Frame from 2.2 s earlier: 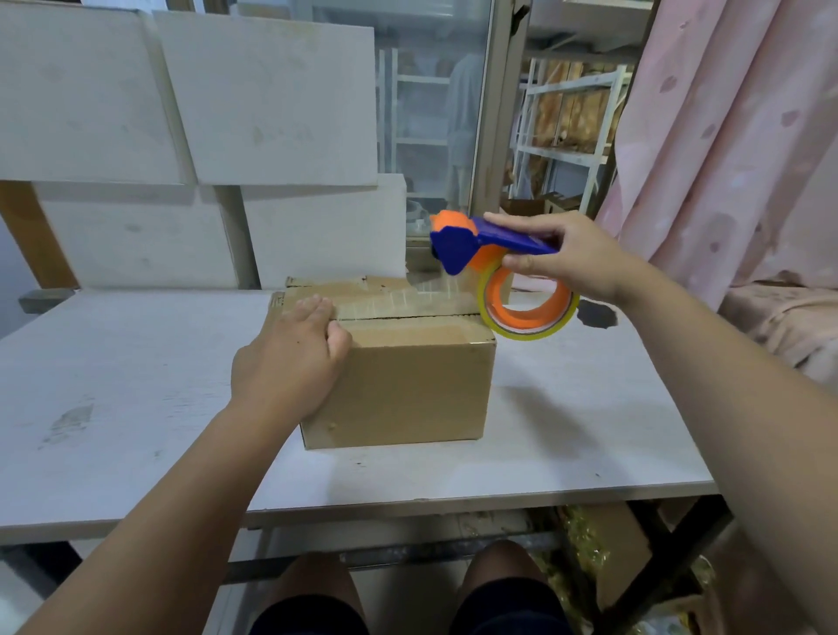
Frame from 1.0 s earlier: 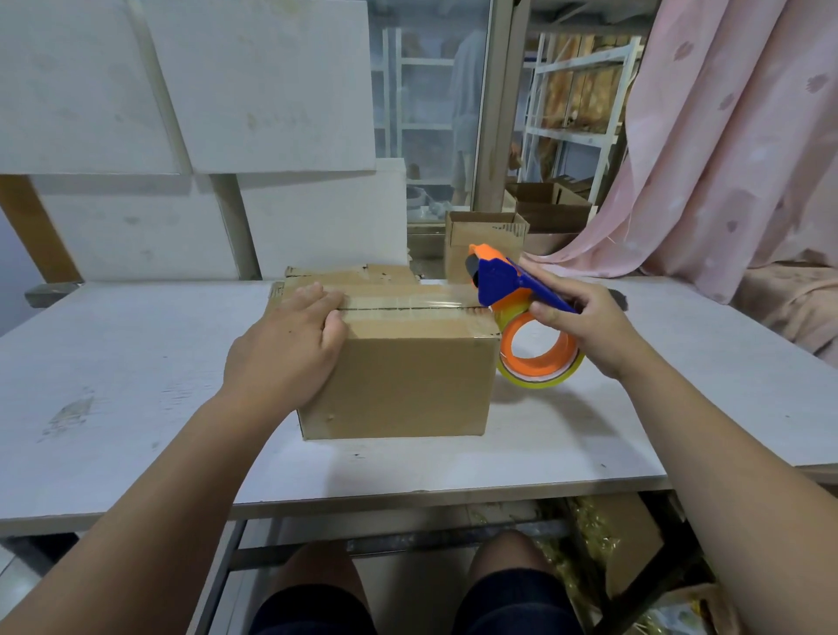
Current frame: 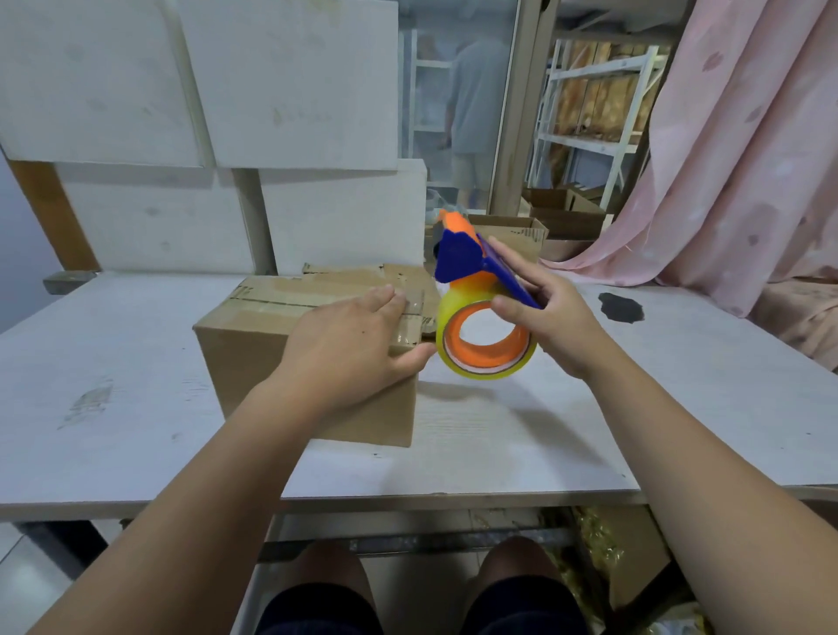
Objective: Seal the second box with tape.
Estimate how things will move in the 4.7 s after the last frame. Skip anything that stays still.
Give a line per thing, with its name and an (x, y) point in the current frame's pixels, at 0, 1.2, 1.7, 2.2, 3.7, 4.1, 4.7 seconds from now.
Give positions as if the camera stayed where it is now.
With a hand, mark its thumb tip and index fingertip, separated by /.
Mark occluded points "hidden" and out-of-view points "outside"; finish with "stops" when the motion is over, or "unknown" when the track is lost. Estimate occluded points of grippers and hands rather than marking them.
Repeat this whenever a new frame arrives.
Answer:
blue and orange tape dispenser with yellowish tape roll: (482, 295) (532, 320) (542, 321) (515, 350) (523, 388) (535, 383) (549, 378)
left hand: (441, 334)/(413, 279) (430, 331)/(410, 291) (431, 329)/(409, 292) (428, 328)/(423, 279) (459, 363)/(439, 347) (460, 365)/(426, 349) (449, 338)/(456, 298)
right hand: (479, 304)/(486, 238) (527, 321)/(534, 267) (541, 319)/(538, 267) (500, 344)/(480, 295) (523, 374)/(514, 395) unknown

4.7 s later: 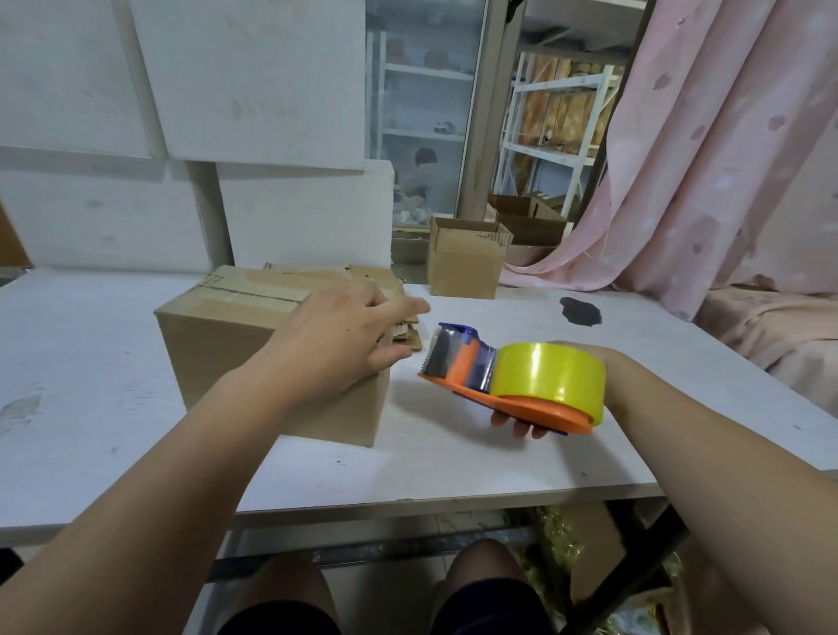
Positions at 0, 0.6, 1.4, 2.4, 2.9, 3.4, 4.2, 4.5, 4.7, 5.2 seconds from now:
closed brown cardboard box: (276, 351) (272, 352) (312, 391) (339, 364) stops
blue and orange tape dispenser with yellowish tape roll: (513, 380) (507, 375) (479, 341) (490, 328) (464, 322) (467, 294) (478, 306) (455, 290) (429, 308) (416, 286)
left hand: (415, 341)/(423, 301) (393, 329)/(388, 335) (398, 414)/(408, 341) (354, 359)/(390, 327) (399, 319)/(377, 290) (379, 275)/(389, 256) (372, 268)/(348, 246) (336, 281)/(343, 280) (312, 266)/(312, 279) (250, 293)/(252, 305)
right hand: (497, 374)/(484, 403) (499, 349)/(508, 374) (486, 321)/(473, 339) (506, 311)/(483, 318) (469, 303)/(470, 270) (462, 300)/(496, 210) (463, 346)/(490, 217) (449, 302)/(449, 187) (427, 335)/(422, 211) (409, 311)/(402, 180)

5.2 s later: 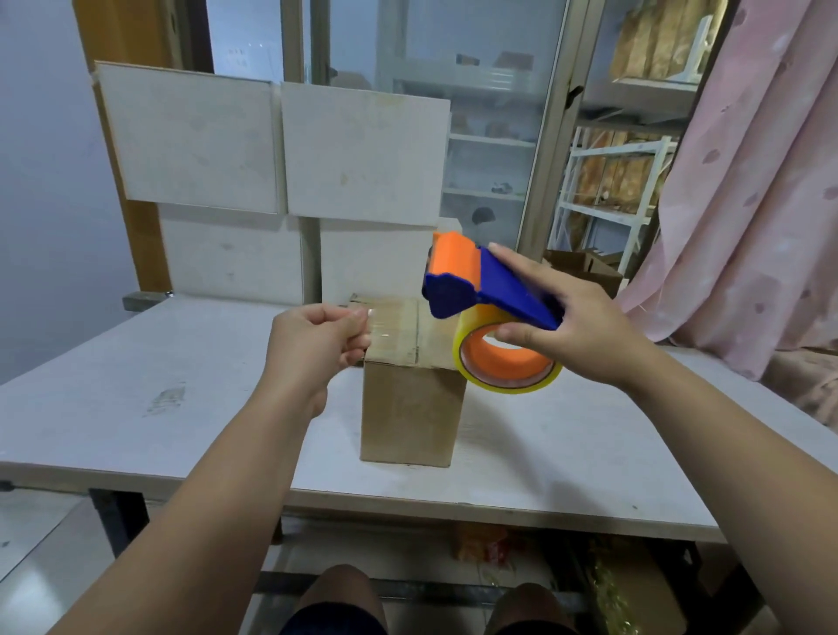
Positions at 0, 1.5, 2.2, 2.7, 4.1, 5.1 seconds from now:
blue and orange tape dispenser with yellowish tape roll: (495, 312) (485, 312) (471, 311) (469, 313) (476, 313) (509, 356)
left hand: (363, 314)/(363, 323) (355, 334)/(357, 356) (348, 338)/(351, 354) (358, 349)/(359, 370) (412, 361)/(400, 331) (402, 376)/(387, 361)
right hand: (489, 330)/(490, 237) (486, 315)/(490, 246) (470, 312)/(467, 241) (465, 316)/(473, 242) (476, 312)/(471, 244) (510, 362)/(502, 300)

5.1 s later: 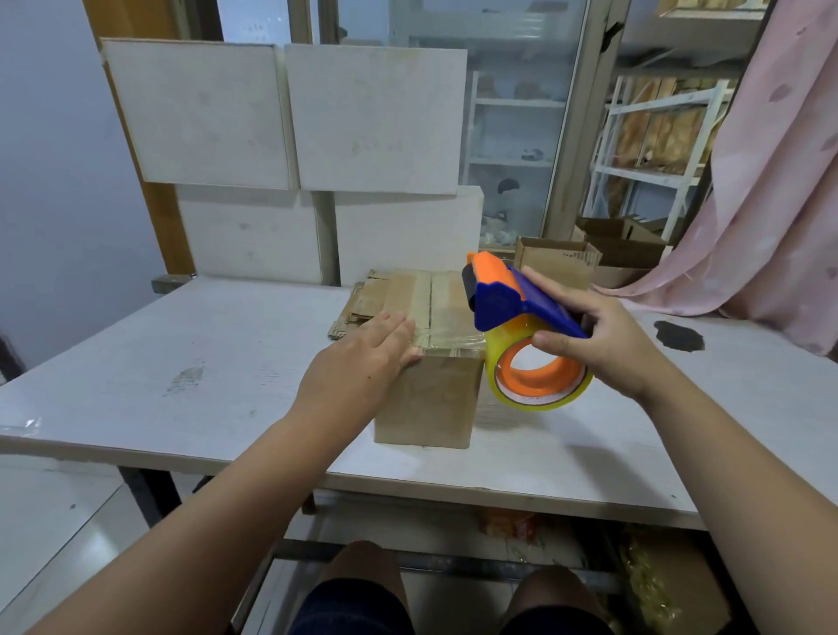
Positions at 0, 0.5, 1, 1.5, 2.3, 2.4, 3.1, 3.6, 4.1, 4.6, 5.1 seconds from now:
closed brown cardboard box: (428, 359) (430, 358) (408, 359) stops
blue and orange tape dispenser with yellowish tape roll: (528, 331) (530, 345) (511, 342) (560, 341) (578, 385) (578, 386) (555, 342) (569, 434) (575, 436) (571, 412) (579, 401)
left hand: (411, 354)/(398, 339) (439, 370)/(425, 293) (465, 346)/(462, 293) (440, 372)/(432, 348) (457, 333)/(458, 299) (461, 338)/(460, 295) (476, 393)/(463, 338) (493, 414)/(474, 378) (483, 395)/(461, 397) (481, 386)/(492, 310) (587, 429)/(540, 352)
right hand: (528, 338)/(520, 269) (534, 353)/(528, 289) (512, 353)/(515, 283) (563, 359)/(569, 284) (569, 394)/(563, 323) (566, 394)/(558, 320) (527, 335)/(490, 313) (551, 415)/(557, 420) (568, 428)/(544, 441) (562, 384)/(563, 405) (573, 373)/(566, 395)

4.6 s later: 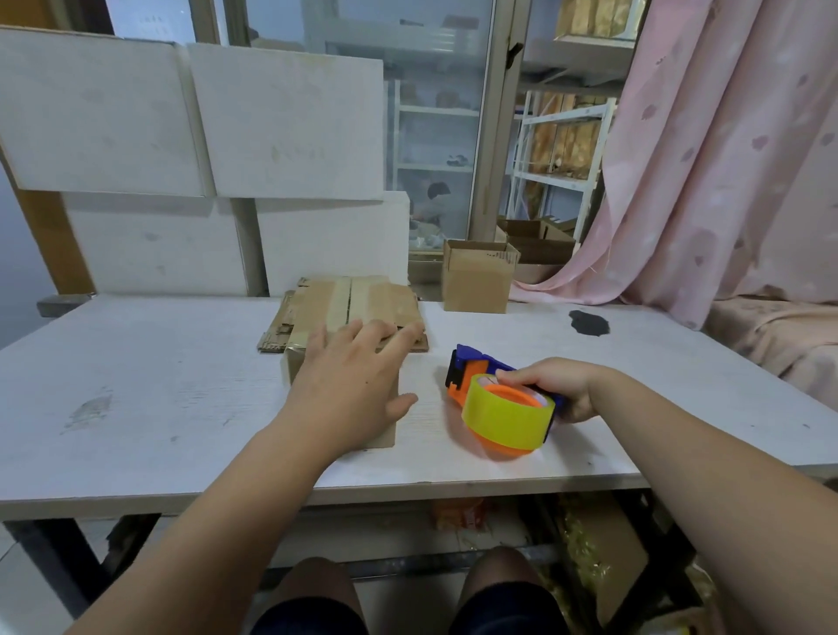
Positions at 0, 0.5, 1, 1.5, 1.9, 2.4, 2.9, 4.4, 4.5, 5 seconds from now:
blue and orange tape dispenser with yellowish tape roll: (501, 401) (507, 389) (522, 389) (527, 369) (546, 345) (558, 324) (564, 351) (552, 334) (550, 326) (521, 316)
left hand: (415, 384)/(420, 311) (513, 414)/(468, 347) (490, 370)/(490, 372) (486, 330)/(493, 336) (495, 337)/(511, 340) (508, 337)/(528, 338) (488, 275)/(490, 284) (416, 253)/(422, 254) (435, 248)/(444, 242) (487, 272)/(536, 213)
right hand: (491, 375)/(494, 395) (500, 364)/(496, 385) (514, 368)/(506, 382) (532, 367)/(504, 367) (558, 330)/(520, 341) (575, 309)/(539, 320) (596, 334)/(544, 341) (553, 339)/(532, 280) (547, 335)/(530, 271) (485, 305)/(509, 248)

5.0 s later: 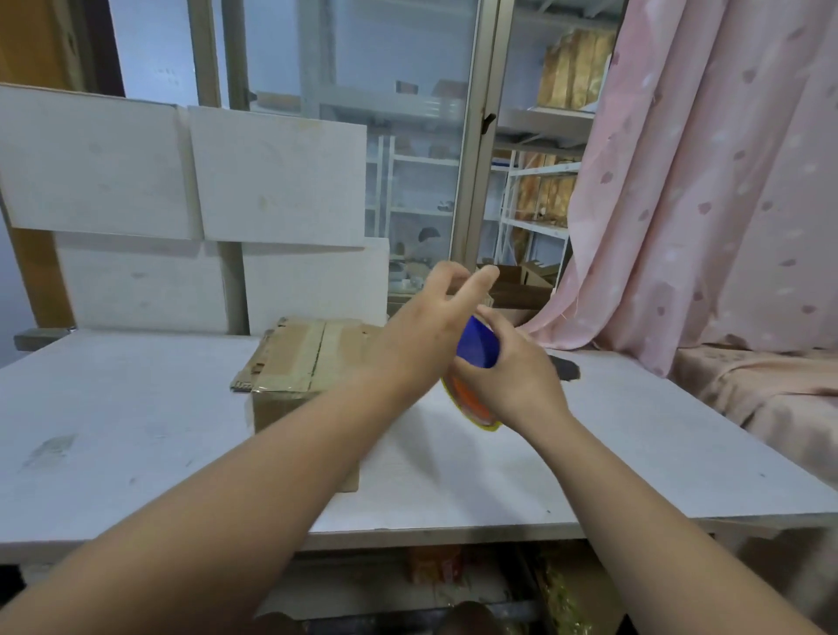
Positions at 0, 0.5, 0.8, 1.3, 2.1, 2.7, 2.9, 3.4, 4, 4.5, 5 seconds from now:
blue and orange tape dispenser with yellowish tape roll: (475, 364) (471, 359) (474, 352) (457, 416) stops
left hand: (444, 322)/(487, 271) (463, 374)/(482, 326) (469, 369)/(479, 332) (405, 359)/(393, 343) (338, 386)/(349, 360) (235, 393)/(257, 374) (253, 404)/(269, 380) (263, 405)/(271, 391) (275, 403)/(287, 370) (314, 372)/(312, 386) (310, 397)/(319, 374)
right hand: (443, 352)/(468, 300) (469, 377)/(482, 321) (472, 367)/(473, 323) (450, 436)/(426, 405) (374, 385)/(343, 369) (368, 398)/(340, 370) (366, 400)/(343, 373) (342, 404)/(332, 383) (334, 410)/(338, 381) (338, 368)/(318, 372) (329, 399)/(323, 365)

